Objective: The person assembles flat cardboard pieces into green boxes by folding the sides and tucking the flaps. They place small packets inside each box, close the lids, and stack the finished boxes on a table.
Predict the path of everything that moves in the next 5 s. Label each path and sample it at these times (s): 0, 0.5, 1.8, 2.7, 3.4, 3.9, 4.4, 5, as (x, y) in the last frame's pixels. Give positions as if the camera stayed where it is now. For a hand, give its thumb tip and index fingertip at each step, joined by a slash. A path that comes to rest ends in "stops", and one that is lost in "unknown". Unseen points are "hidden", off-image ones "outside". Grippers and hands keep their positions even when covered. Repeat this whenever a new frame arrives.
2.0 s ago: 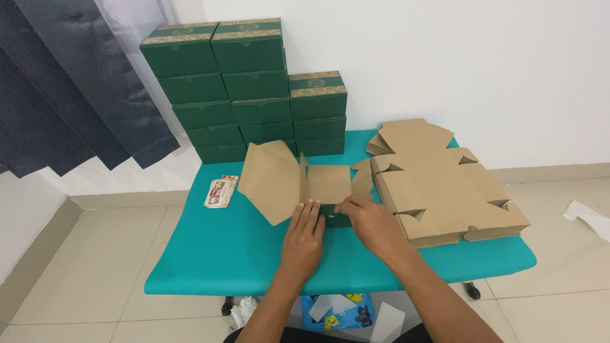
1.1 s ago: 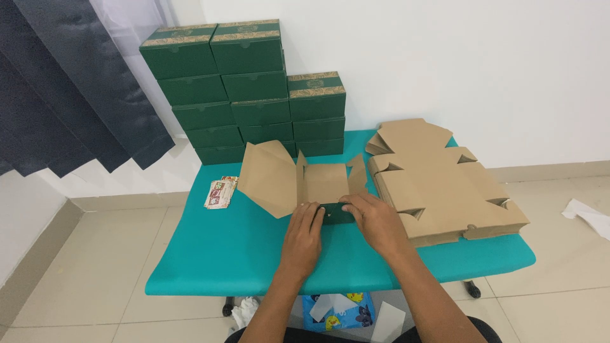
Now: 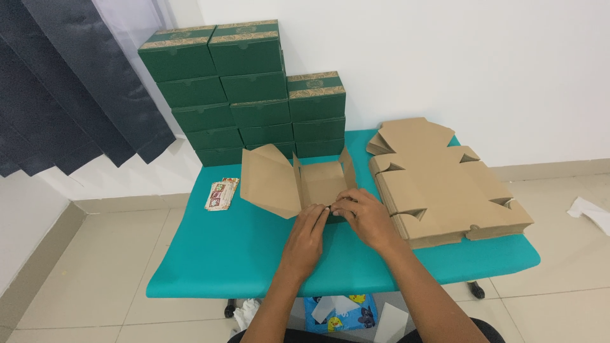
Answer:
green cardboard box with brown interior: (319, 187) (321, 186) (320, 194) (305, 185) (308, 188) (313, 188) (307, 189) (317, 190)
left hand: (320, 227)/(330, 210) (321, 227)/(330, 209) (317, 218)/(314, 217) (278, 207)/(278, 209) (291, 203)/(292, 207) (303, 208)/(302, 211) (301, 209)/(301, 206) (301, 209)/(302, 204)
right hand: (339, 207)/(335, 207) (342, 210)/(336, 202) (360, 210)/(350, 193) (329, 198)/(328, 192) (316, 199)/(313, 202) (315, 200)/(313, 208) (353, 209)/(332, 201) (342, 196)/(340, 196)

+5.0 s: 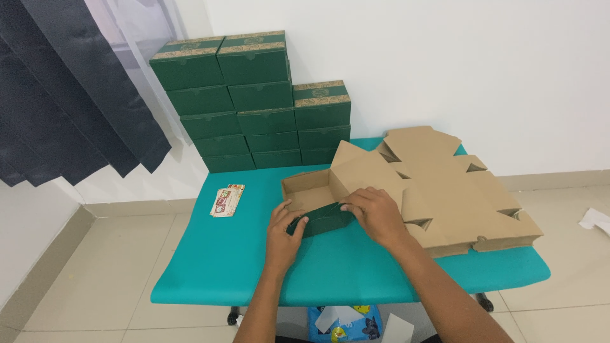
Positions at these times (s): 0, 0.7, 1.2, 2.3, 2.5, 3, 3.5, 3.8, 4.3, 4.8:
left hand: (304, 217)/(305, 212) (307, 220)/(312, 218) (312, 222)/(316, 220) (310, 221)/(315, 218) (309, 221)/(313, 218) (313, 223)/(318, 220) stops
right hand: (345, 204)/(343, 204) (338, 204)/(338, 203) (335, 212)/(333, 213) (332, 211)/(331, 214) (336, 207)/(335, 210) (332, 211)/(331, 212) (335, 211)/(332, 213) (333, 211)/(329, 215) (331, 217)/(325, 221) (342, 211)/(336, 216)

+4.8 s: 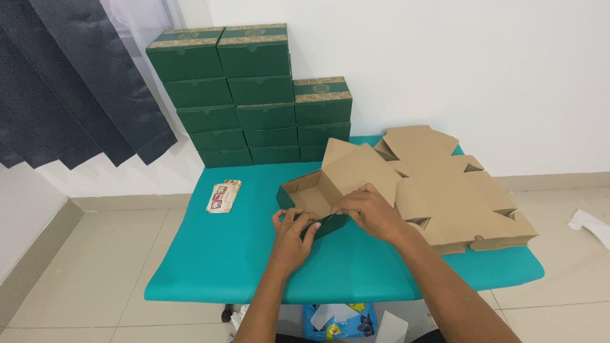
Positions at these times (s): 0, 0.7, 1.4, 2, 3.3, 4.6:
right hand: (342, 209)/(336, 214) (338, 212)/(333, 216) (337, 205)/(333, 206) (338, 207)/(329, 209) (332, 215)/(330, 216) (333, 222)/(337, 221)

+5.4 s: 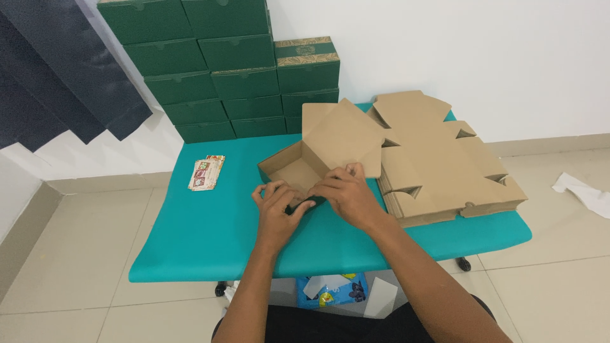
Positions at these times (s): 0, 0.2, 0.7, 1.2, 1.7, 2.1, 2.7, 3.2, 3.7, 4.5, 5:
green cardboard box with brown interior: (301, 171) (310, 175) (328, 190) (327, 188) (318, 172) (318, 179) (318, 178) (320, 178) (321, 176) (320, 174) (313, 170)
left hand: (312, 201)/(304, 200) (294, 188)/(281, 170) (292, 185)/(291, 187) (286, 152)/(259, 137) (272, 165)/(276, 152) (287, 179)/(281, 161) (290, 185)/(283, 165) (297, 188)/(285, 167) (296, 187)/(288, 168) (309, 186)/(287, 165) (307, 183)/(284, 161)
right hand: (316, 191)/(317, 194) (333, 180)/(329, 184) (352, 168)/(369, 143) (349, 173)/(375, 130) (356, 154)/(363, 139) (348, 173)/(351, 151) (346, 177)/(344, 158) (345, 174)/(344, 159) (349, 175)/(348, 160) (347, 173)/(348, 158) (331, 188)/(338, 158)

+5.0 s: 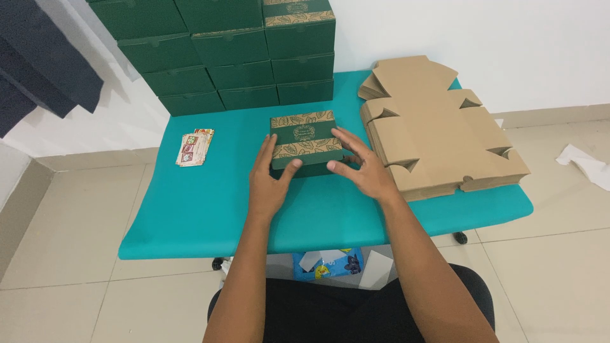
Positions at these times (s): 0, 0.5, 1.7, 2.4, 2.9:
right hand: (325, 162)/(332, 130) (326, 152)/(330, 133) (329, 150)/(328, 137) (325, 157)/(326, 141) (333, 149)/(336, 148)

